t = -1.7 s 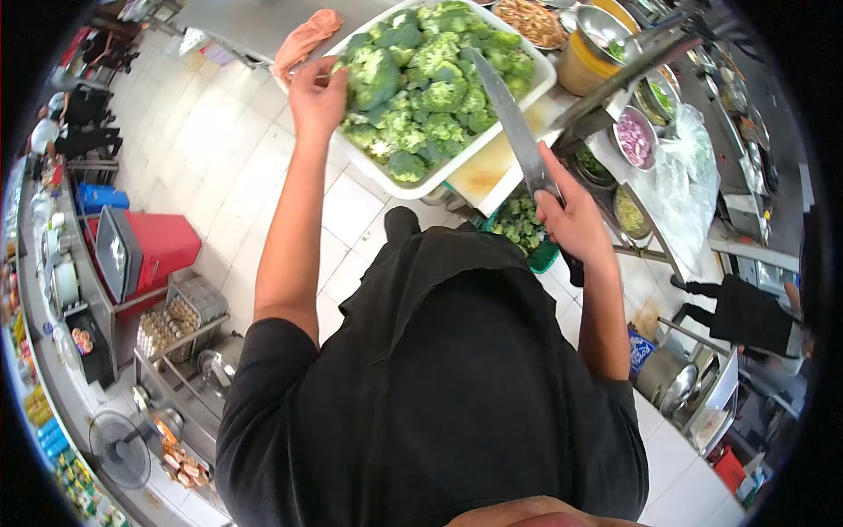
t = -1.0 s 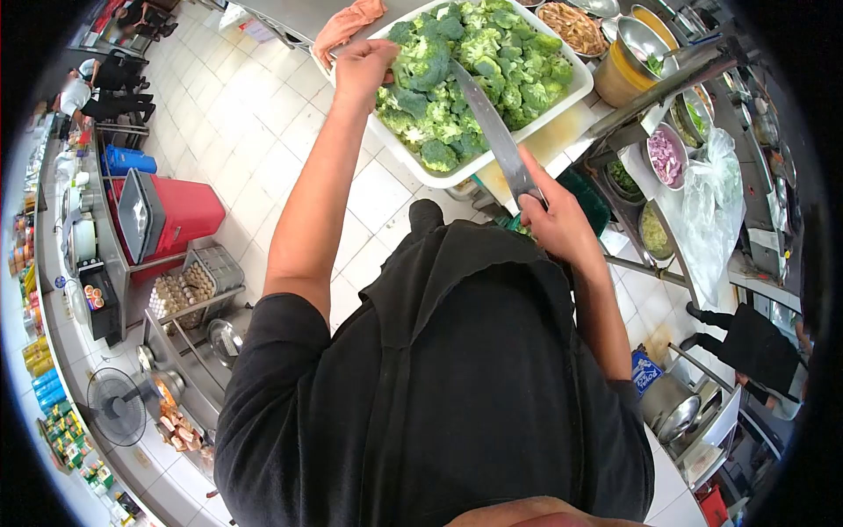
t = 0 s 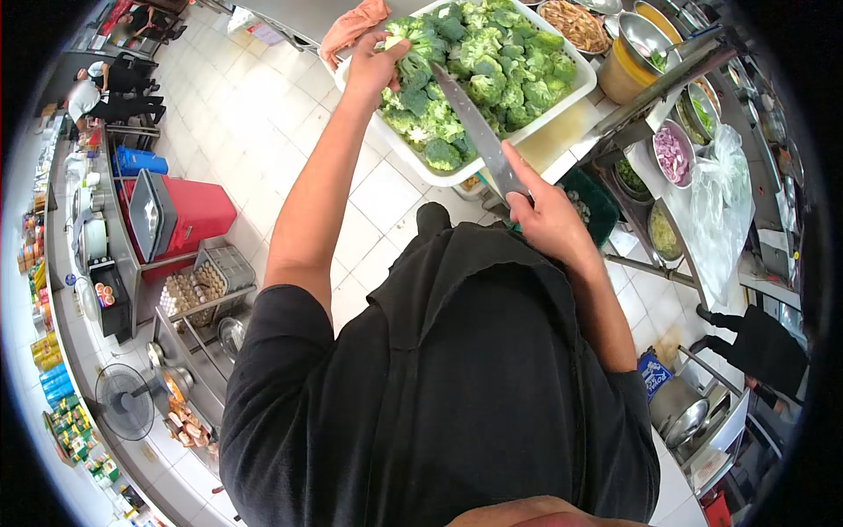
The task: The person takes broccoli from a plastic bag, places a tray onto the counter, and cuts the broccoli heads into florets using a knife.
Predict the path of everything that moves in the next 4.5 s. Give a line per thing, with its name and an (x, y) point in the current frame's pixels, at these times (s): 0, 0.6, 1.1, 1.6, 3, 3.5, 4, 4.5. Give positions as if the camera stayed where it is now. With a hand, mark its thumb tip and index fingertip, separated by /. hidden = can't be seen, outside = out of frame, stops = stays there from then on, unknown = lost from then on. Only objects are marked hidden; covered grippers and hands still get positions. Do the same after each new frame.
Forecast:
large kitchen knife with black handle: (495, 158) (489, 146) (477, 145) (509, 146) (507, 121) (530, 122) (514, 115) (508, 104)
head of broccoli: (412, 46) (415, 40) (409, 47) (418, 43) (429, 47) (437, 49) (436, 52) (442, 48)
left hand: (410, 41)/(393, 37) (422, 47)/(404, 46) (419, 50)/(402, 48) (425, 52)/(406, 46) (433, 62)/(416, 46) (431, 69)/(425, 42) stops
right hand: (515, 194)/(506, 143) (506, 186)/(498, 134) (493, 180)/(481, 125) (529, 191)/(521, 134) (524, 148)/(496, 100) (563, 176)/(541, 120) (552, 166)/(520, 114) (532, 142)/(498, 89)

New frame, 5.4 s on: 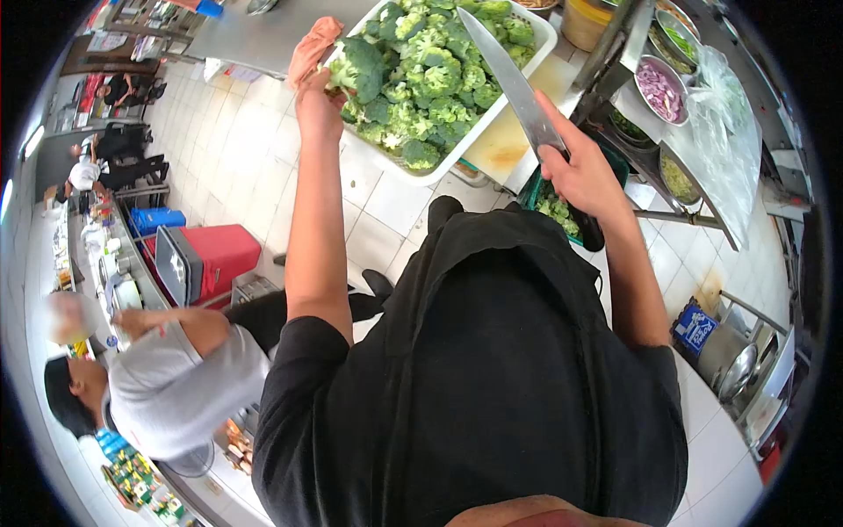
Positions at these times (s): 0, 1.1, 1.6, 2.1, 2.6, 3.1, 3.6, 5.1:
large kitchen knife with black handle: (533, 119) (446, 130) (435, 112) (471, 112) (443, 106) (480, 118) (495, 130) (463, 134)
left hand: (323, 69)/(329, 64) (343, 69)/(361, 70) (345, 66)/(360, 69) (344, 70)/(357, 75) (349, 69)/(352, 74) (341, 68)/(341, 66) (340, 73)/(348, 81) (333, 82)/(345, 82)
right hand: (548, 153)/(536, 96) (484, 172)/(450, 119) (474, 158)/(432, 104) (508, 158)/(478, 110) (490, 144)/(443, 103) (499, 142)/(474, 91) (517, 162)/(497, 107) (491, 165)/(462, 118)

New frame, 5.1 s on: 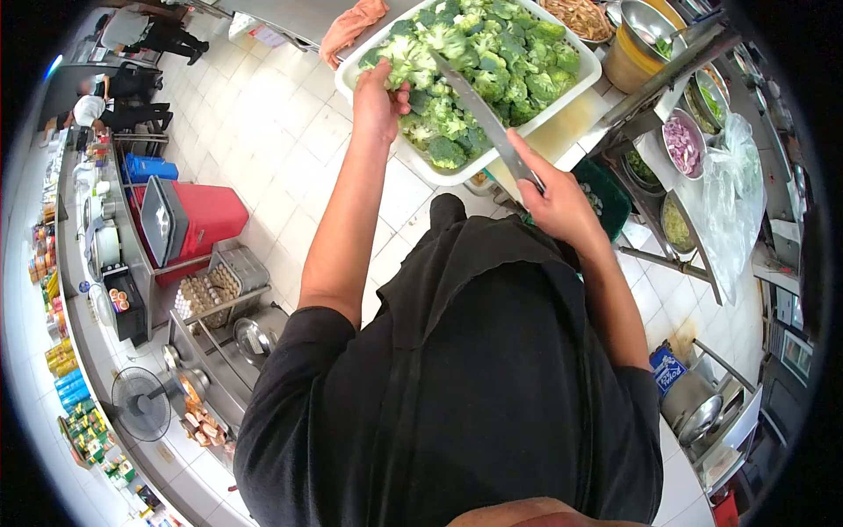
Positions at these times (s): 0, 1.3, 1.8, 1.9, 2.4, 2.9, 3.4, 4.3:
large kitchen knife with black handle: (504, 145) (508, 147) (492, 136) (503, 133) (479, 157) (472, 143) (452, 130) (471, 133)
head of broccoli: (410, 61) (391, 71) (400, 70) (397, 72) (387, 71) (391, 71) (378, 76) (388, 72)
left hand: (380, 61)/(390, 64) (369, 68)/(371, 72) (382, 70)/(374, 53) (381, 75)/(374, 60) (354, 66)/(373, 73) (363, 62)/(384, 73) (351, 73)/(374, 80) (375, 70)/(377, 80)
right hand: (524, 181)/(508, 128) (519, 177)/(505, 126) (502, 158)/(486, 108) (515, 159)/(502, 107) (515, 203)/(491, 150) (505, 190)/(478, 142) (494, 170)/(455, 130) (508, 175)/(476, 133)

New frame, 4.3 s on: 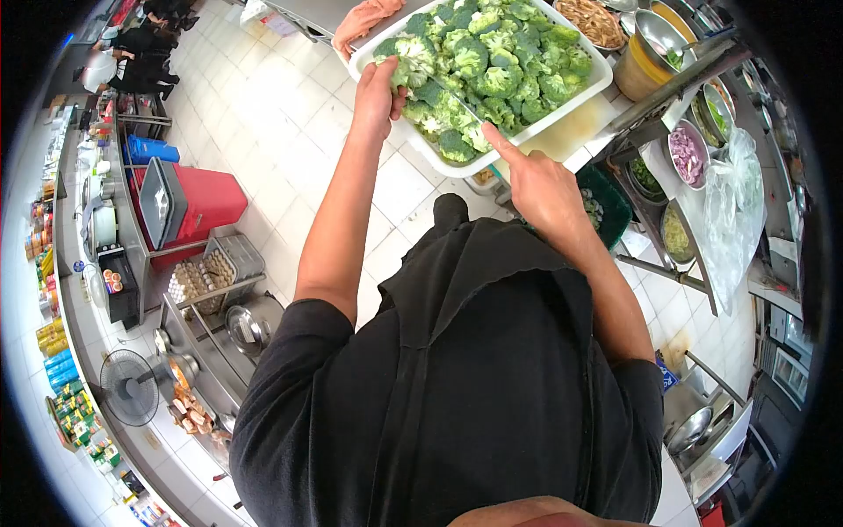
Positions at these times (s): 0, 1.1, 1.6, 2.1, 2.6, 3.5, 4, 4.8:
large kitchen knife with black handle: (485, 125) (523, 151) (490, 156) (476, 150) (450, 139) (445, 144) (421, 132) (430, 152)
head of broccoli: (406, 61) (397, 72) (385, 82) (379, 82) (372, 84) (377, 80) (373, 80) (364, 84)
left hand: (393, 57)/(393, 68) (406, 93)/(378, 72) (363, 85)/(378, 80) (351, 80)/(374, 84) (343, 84)/(370, 84) (356, 83)/(372, 91) (354, 83)/(367, 91) (342, 83)/(356, 91)
right hand: (519, 169)/(490, 125) (537, 192)/(529, 140) (521, 200)/(499, 149) (507, 188)/(481, 144) (486, 176)/(455, 136) (477, 189)/(449, 146) (449, 176)/(421, 132) (452, 200)/(435, 155)

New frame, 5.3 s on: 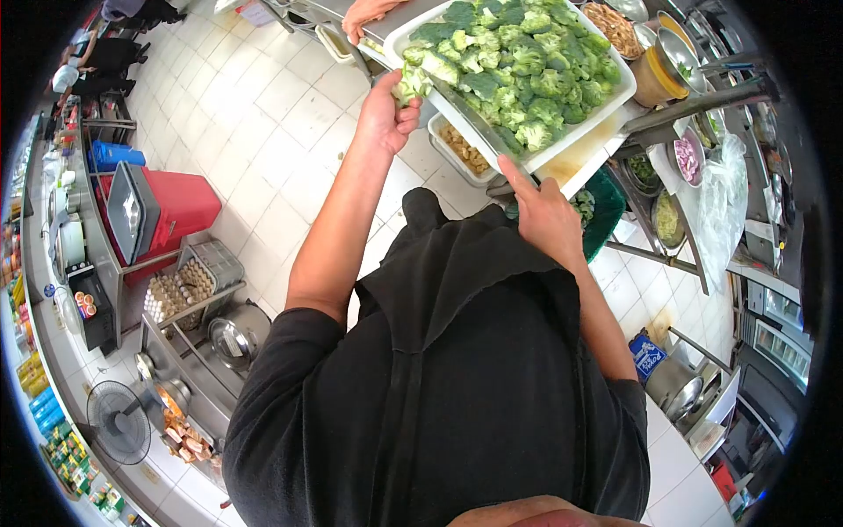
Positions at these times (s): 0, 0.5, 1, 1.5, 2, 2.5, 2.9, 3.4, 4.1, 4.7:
large kitchen knife with black handle: (501, 153) (533, 160) (500, 156) (490, 143) (531, 155) (512, 153) (507, 159) (493, 142) (508, 137) (675, 235)
head of broccoli: (411, 84) (413, 85) (406, 86) (402, 80) (411, 82) (419, 94) (416, 98) (403, 84) (390, 101) (541, 99)
left hand: (397, 73)/(412, 81) (396, 74)/(411, 85) (391, 82)/(410, 86) (389, 77)/(406, 78) (413, 84)/(404, 76) (424, 113)/(410, 87) (419, 114)/(409, 90) (404, 98)/(396, 77) (396, 112)/(385, 97) (539, 123)/(535, 86)
right hand: (527, 199)/(501, 160) (534, 199)/(538, 150) (517, 198)/(503, 161) (501, 179)/(488, 134) (542, 205)/(546, 161) (538, 208)/(527, 162) (531, 203)/(516, 155) (515, 166)/(489, 120) (517, 164)/(510, 116) (663, 249)/(690, 230)

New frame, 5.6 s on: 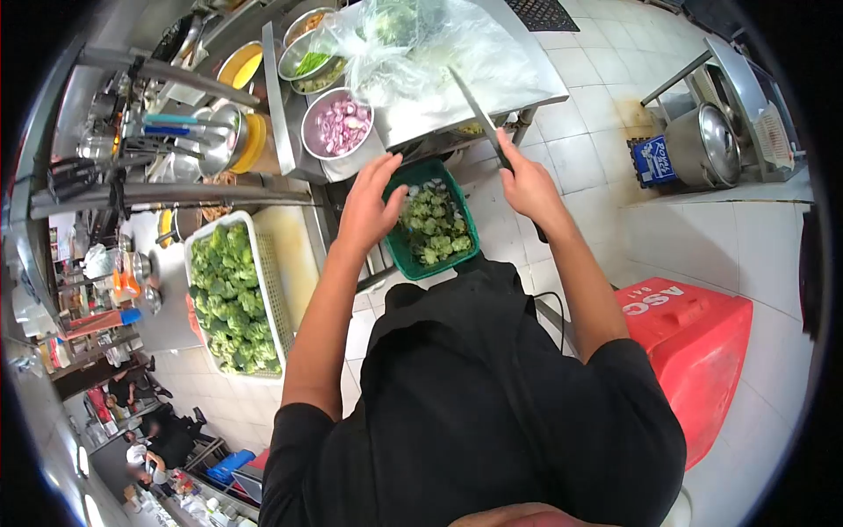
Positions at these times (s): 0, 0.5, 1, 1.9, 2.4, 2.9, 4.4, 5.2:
large kitchen knife with black handle: (495, 140) (485, 59) (501, 120) (504, 134) (505, 147) (498, 155) (495, 160) (395, 208)
clear plastic bag: (428, 55) (406, 29) (425, 44) (426, 51) (414, 54) (422, 53) (429, 48) (429, 48)
head of broccoli: hidden hidden hidden hidden hidden (410, 34) (414, 74) (210, 269)
left hand: (404, 190)/(398, 157) (417, 76)/(418, 55) (394, 29)/outside (391, 27)/(382, 26) (384, 27)/(373, 23) (393, 34)/(378, 25) (408, 73)/(396, 67) (200, 291)/(202, 287)
right hand: (505, 172)/(503, 129) (487, 72)/(484, 42) (509, 139)/(506, 102) (517, 167)/(517, 129) (515, 176)/(516, 137) (510, 186)/(508, 149) (508, 194)/(511, 154) (420, 248)/(411, 212)

